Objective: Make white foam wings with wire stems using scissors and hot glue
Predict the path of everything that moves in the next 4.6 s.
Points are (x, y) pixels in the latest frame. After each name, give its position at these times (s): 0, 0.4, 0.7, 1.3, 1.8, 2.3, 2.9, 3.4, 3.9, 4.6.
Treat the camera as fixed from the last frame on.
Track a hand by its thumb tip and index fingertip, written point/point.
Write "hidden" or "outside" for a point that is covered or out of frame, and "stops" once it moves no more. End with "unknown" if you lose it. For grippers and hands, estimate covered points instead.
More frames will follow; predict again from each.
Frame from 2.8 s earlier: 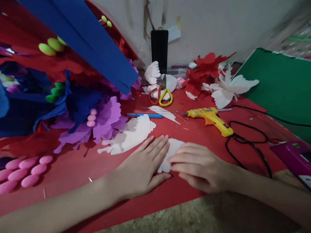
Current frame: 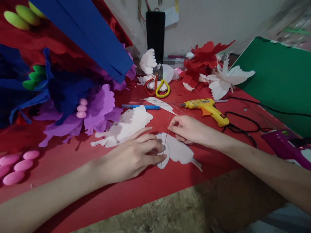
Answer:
white foam wing with blue outline: (173, 149) (173, 149) (173, 149) (173, 149) (173, 149) (169, 155) (173, 159) stops
thin metal wire: (166, 137) (166, 138) (168, 140) (168, 143) (169, 143) (167, 148) (168, 135) hidden hidden hidden
scissors with red and yellow handles: (158, 84) (158, 84) (158, 84) (158, 84) (158, 84) (158, 84) (158, 84) (158, 84) (161, 80) (164, 75)
left hand: (157, 158)/(166, 161) (158, 158)/(167, 160) (156, 157)/(167, 160) (155, 155)/(166, 160) (155, 156)/(166, 161) (149, 146)/(163, 150) (164, 132)/(166, 137) (160, 144)/(166, 149) (160, 146)/(165, 151) (159, 146)/(163, 151)
right hand: (168, 130)/(171, 131) (169, 127)/(166, 130) (171, 128)/(173, 133) (173, 131)/(176, 134) (172, 130)/(175, 134) (177, 129)/(180, 134) (174, 126)/(173, 134) (168, 86)/(167, 90) unknown

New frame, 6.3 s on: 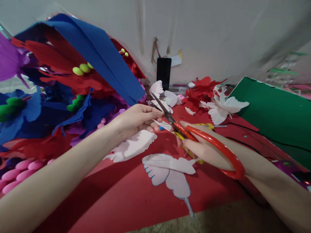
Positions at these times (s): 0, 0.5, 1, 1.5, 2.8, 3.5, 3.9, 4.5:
white foam wing with blue outline: (170, 171) (170, 171) (170, 171) (170, 171) (176, 166) (176, 157) (172, 168) (165, 168)
thin metal wire: (160, 122) (164, 122) hidden hidden (165, 166) hidden hidden (180, 202)
scissors with red and yellow handles: hidden (185, 135) (193, 118) (170, 108) (168, 111) stops
left hand: (160, 117)/(162, 120) (161, 121)/(163, 123) (171, 141)/(169, 144) (170, 154)/(170, 157) (173, 142)/(171, 146) (166, 174)/(171, 165) (172, 171)/(174, 168) (163, 151)/(150, 155)

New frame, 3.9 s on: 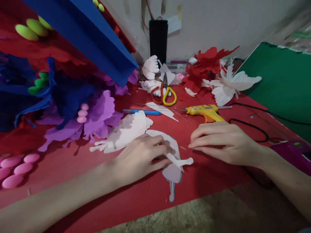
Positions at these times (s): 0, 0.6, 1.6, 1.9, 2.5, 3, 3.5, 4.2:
white foam wing with blue outline: (170, 157) (161, 159) (171, 172) (162, 183) (161, 178) (161, 160) (164, 164) (161, 169)
thin metal wire: hidden (179, 193) (199, 180) (197, 180) (196, 175) hidden hidden (163, 166)
left hand: (169, 159)/(172, 156) (159, 139)/(144, 145) (166, 155)/(155, 169) (157, 165)/(146, 179) (153, 156)/(138, 166) (157, 141)/(144, 149) (152, 144)/(141, 155) (152, 147)/(159, 144)
right hand: (198, 146)/(193, 153) (185, 177)/(182, 187) (202, 165)/(198, 173) (201, 164)/(197, 175) (201, 161)/(196, 169) (189, 167)/(181, 175) (191, 161)/(184, 170) (171, 163)/(165, 159)

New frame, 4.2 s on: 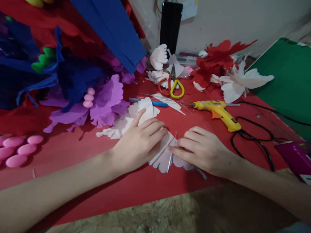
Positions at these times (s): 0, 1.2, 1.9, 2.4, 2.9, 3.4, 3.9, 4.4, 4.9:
white foam wing with blue outline: (172, 157) (175, 148) stops
thin metal wire: (171, 155) (174, 148) (177, 145) (178, 144) (178, 144) stops
left hand: (160, 138)/(166, 135) (165, 146)/(166, 143) (166, 147)/(168, 142) stops
right hand: (180, 152)/(172, 150) (172, 162)/(174, 132) (179, 138)/(178, 136) (187, 123)/(187, 127) (176, 133)/(178, 138) (191, 127)/(189, 122) (175, 160)/(178, 129) (176, 161)/(177, 126) (176, 161)/(178, 122)

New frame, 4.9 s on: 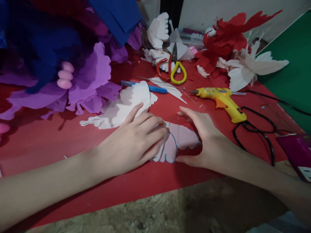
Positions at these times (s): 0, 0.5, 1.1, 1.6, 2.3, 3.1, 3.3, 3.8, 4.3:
white foam wing with blue outline: (175, 139) (175, 139) (174, 139) (172, 139) (169, 142) (168, 142) (168, 142) (174, 140) (174, 140)
thin metal wire: (178, 138) (178, 138) (172, 139) (169, 146) stops
left hand: (164, 138)/(167, 134) (164, 137)/(167, 134) (164, 139)/(167, 133) (163, 138)/(166, 135) (163, 138)/(167, 131) (170, 149)/(176, 125) (170, 154)/(175, 126) (169, 156)/(173, 128) (169, 158)/(174, 130)
right hand: (174, 153)/(178, 111) (174, 152)/(179, 111) (169, 155)/(170, 112) (189, 146)/(179, 135) (186, 157)/(171, 146) (186, 156)/(171, 146) (187, 156)/(170, 147) (224, 109)/(215, 104) (225, 108)/(224, 97)

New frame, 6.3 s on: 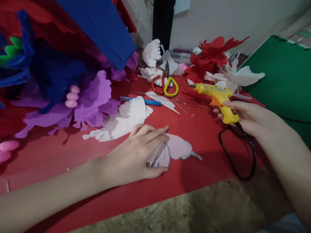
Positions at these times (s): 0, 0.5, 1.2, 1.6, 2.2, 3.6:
yellow hot glue gun: (219, 96) (219, 93) (221, 87) (235, 76) (217, 99) (244, 79)
right hand: (220, 105)/(215, 103) (222, 101)/(217, 95) (224, 98)/(216, 91) (234, 89)/(229, 84) (225, 100)/(215, 97) (246, 94)/(232, 86)

